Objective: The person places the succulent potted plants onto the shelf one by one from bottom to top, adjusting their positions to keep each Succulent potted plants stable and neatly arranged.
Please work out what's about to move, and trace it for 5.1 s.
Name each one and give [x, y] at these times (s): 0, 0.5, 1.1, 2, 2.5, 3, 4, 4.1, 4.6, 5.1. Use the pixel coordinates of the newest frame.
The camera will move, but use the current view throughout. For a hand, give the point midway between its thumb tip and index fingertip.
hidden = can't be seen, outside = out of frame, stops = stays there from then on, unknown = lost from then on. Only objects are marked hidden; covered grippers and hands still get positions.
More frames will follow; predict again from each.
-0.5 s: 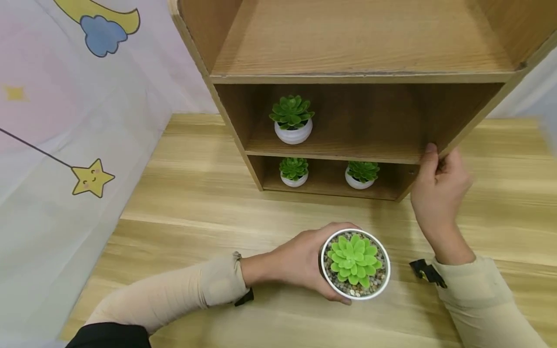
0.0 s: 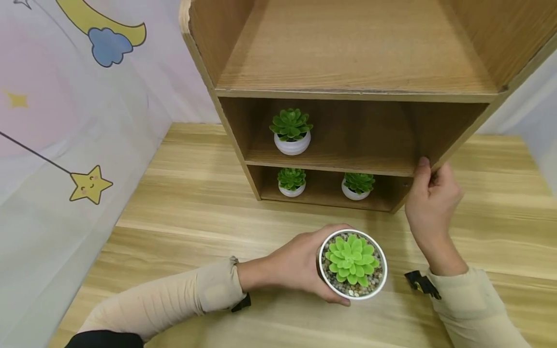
succulent in tall white pot with pebbles: [352, 264] [349, 256] [352, 250] [351, 234] [353, 231] [354, 226] [362, 215] [363, 214] [366, 209] [369, 200]
left hand: [346, 265] [343, 258] [346, 251] [345, 236] [347, 232] [349, 228] [356, 218] [358, 218] [360, 214] [364, 206]

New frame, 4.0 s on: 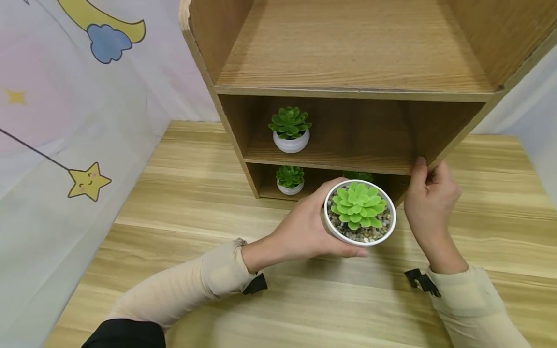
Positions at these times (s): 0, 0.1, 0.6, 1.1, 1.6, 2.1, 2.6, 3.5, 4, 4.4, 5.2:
succulent in tall white pot with pebbles: [359, 213] [361, 212] [363, 207] [366, 198] [367, 193] [365, 184] [371, 178] [374, 164] [378, 153] [380, 146] [376, 136]
left hand: [353, 216] [355, 215] [358, 212] [362, 204] [363, 198] [363, 189] [366, 184] [368, 168] [370, 157] [373, 152] [373, 139]

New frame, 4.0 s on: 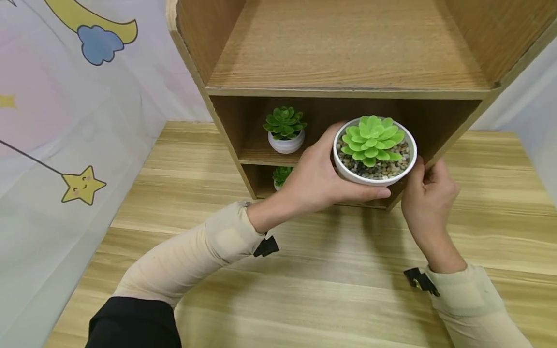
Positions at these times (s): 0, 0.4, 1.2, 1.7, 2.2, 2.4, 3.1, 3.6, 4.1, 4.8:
succulent in tall white pot with pebbles: [374, 153] [376, 145] [372, 136] [372, 132] [378, 129] [379, 128] stops
left hand: [366, 157] [369, 152] [369, 139] [369, 131] [372, 125] [374, 122] [378, 120] stops

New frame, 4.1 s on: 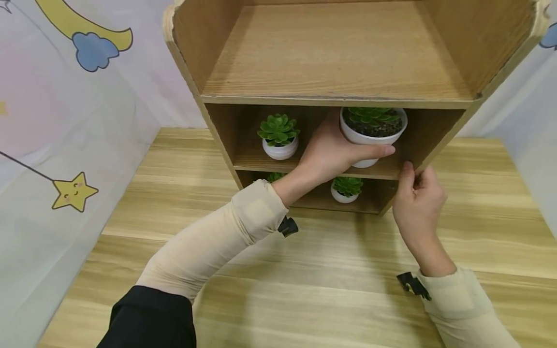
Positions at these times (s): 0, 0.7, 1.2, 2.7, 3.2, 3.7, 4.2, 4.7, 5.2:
left hand: [369, 123] [368, 125] [366, 124] [347, 131] [345, 142] [344, 150] [340, 156] [338, 169] [338, 176]

